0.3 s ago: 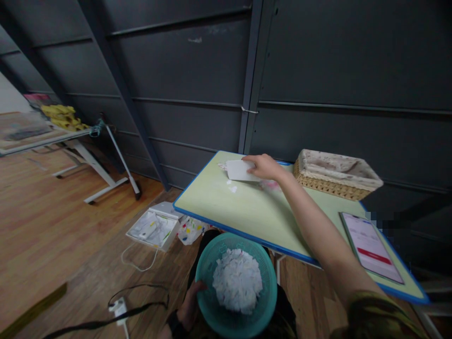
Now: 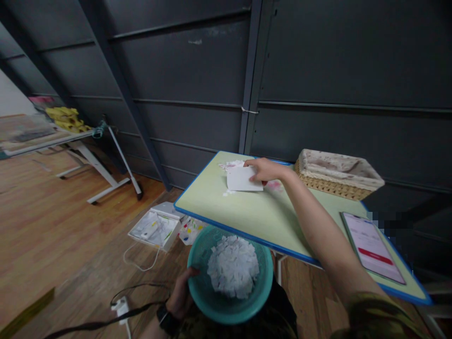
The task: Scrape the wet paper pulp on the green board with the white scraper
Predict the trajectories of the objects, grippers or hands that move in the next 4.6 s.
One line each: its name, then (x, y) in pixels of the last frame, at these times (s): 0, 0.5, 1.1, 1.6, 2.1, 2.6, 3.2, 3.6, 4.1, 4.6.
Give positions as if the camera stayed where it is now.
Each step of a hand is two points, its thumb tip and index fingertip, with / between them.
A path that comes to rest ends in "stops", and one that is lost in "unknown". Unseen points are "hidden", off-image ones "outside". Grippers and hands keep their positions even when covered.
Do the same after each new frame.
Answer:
white plastic scraper: (244, 179) (252, 178) (245, 183) (232, 197) (228, 197) (255, 166) (246, 170) (247, 168) stops
teal basket of paper pulp: (230, 273) (221, 264) (219, 261) (216, 258) (213, 257) (212, 264) (214, 268) stops
left hand: (201, 271)/(209, 261) (192, 261)/(199, 256) (190, 252)/(197, 246) (187, 249)/(194, 244) (184, 249)/(189, 249) (184, 251)/(187, 252) stops
right hand: (253, 180)/(243, 170) (263, 180)/(253, 172) (252, 185)/(245, 177) (241, 199)/(236, 191) (238, 196)/(234, 188) (261, 166)/(258, 165) (252, 169)/(248, 162) (254, 167)/(249, 161) stops

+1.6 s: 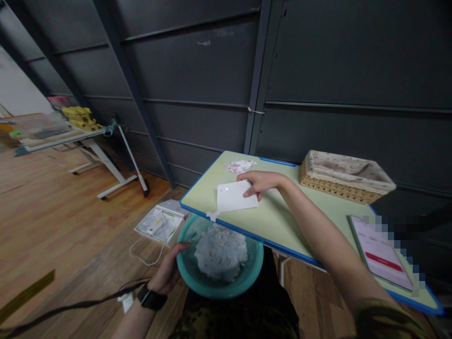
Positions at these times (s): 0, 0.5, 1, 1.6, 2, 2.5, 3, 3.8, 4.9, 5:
white plastic scraper: (237, 196) (233, 196) (260, 167) (251, 170) (252, 168) (255, 166) (255, 167) (249, 170) (256, 173) (255, 173)
teal basket of paper pulp: (220, 255) (216, 254) (215, 260) (218, 265) stops
left hand: (192, 245)/(199, 240) (189, 245)/(193, 245) (188, 247)/(192, 248) (189, 248)/(194, 248) (189, 248)/(194, 249) (190, 247)/(195, 248) (189, 248)/(195, 248) (189, 248)/(195, 247) (190, 248)/(196, 242) (190, 248)/(196, 247)
right hand: (246, 198)/(240, 191) (242, 195)/(239, 187) (266, 167)/(264, 165) (257, 169)/(253, 162) (259, 167)/(254, 161) (262, 165)/(259, 160) (261, 166)/(258, 160) (256, 170)/(251, 164) (262, 170)/(257, 169) (262, 171)/(256, 170)

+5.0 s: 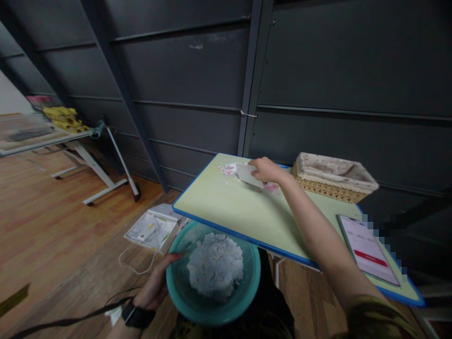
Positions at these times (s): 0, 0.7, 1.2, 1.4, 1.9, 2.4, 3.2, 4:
white plastic scraper: (249, 175) (246, 178) (243, 185) (242, 174) (239, 177) (242, 179) (235, 195) (232, 208)
teal basket of paper pulp: (213, 271) (214, 271) (213, 269) (213, 269) (213, 269) (213, 268) (211, 261) (213, 261)
right hand: (256, 173)/(250, 173) (253, 177)/(247, 175) (250, 183)/(246, 183) (249, 175)/(244, 171) (247, 176)/(241, 171) (249, 178)/(244, 174) (243, 193)/(236, 190) (244, 211)/(238, 208)

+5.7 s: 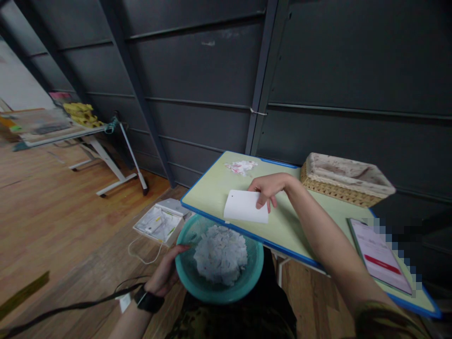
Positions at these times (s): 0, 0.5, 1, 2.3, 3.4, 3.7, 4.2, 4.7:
white plastic scraper: (246, 206) (241, 185) (253, 168) (243, 172) (239, 172) (239, 176) stops
teal basket of paper pulp: (220, 258) (220, 259) (220, 265) (221, 268) (223, 270) stops
left hand: (191, 246)/(199, 241) (192, 247)/(199, 241) (193, 251)/(201, 246) (193, 250)/(201, 245) (194, 254)/(202, 249) stops
right hand: (262, 213)/(251, 209) (253, 193)/(248, 186) (262, 169)/(258, 162) (253, 175)/(246, 169) (249, 176)/(241, 170) (251, 178)/(242, 175) (253, 176)/(246, 172) (253, 175)/(248, 171)

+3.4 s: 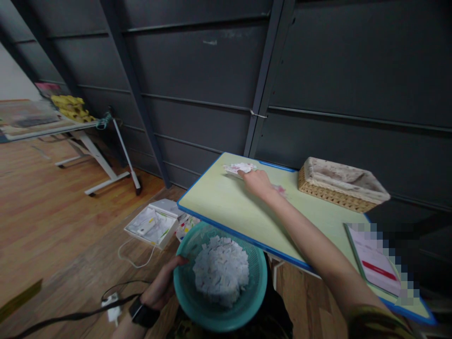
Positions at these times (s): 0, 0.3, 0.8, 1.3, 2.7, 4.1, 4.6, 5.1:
white plastic scraper: (238, 174) (238, 178) (240, 175) (242, 176) (236, 184) (276, 180) (264, 170) (262, 173)
teal basket of paper pulp: (220, 276) (220, 276) (221, 276) (221, 276) (221, 276) (239, 288) (238, 287) (243, 293)
left hand: (190, 259)/(199, 254) (190, 259)/(199, 255) (190, 258)/(200, 255) (191, 259)/(199, 254) (191, 260)/(200, 255) (214, 270)/(219, 266) (211, 273)/(215, 270) (215, 276)/(219, 272)
right hand: (248, 179)/(240, 172) (250, 181)/(241, 178) (252, 178)/(245, 174) (252, 178)/(247, 173) (248, 186)/(242, 184) (281, 182)/(276, 184) (272, 171)/(271, 171) (272, 174)/(271, 175)

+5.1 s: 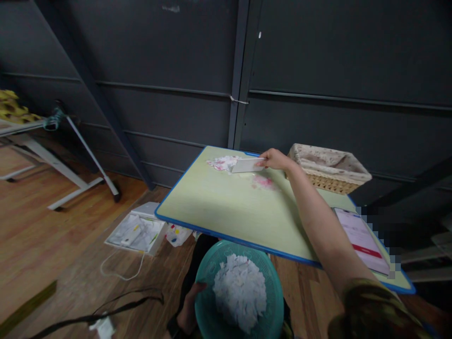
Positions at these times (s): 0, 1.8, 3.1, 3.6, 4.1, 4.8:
white plastic scraper: (248, 166) (240, 166) (238, 165) (236, 164) (236, 164) (234, 169)
right hand: (258, 165)/(258, 166) (253, 162)/(248, 164) (250, 162)/(248, 163) (248, 162)/(247, 163) (248, 162)/(247, 163) (247, 166)/(246, 168)

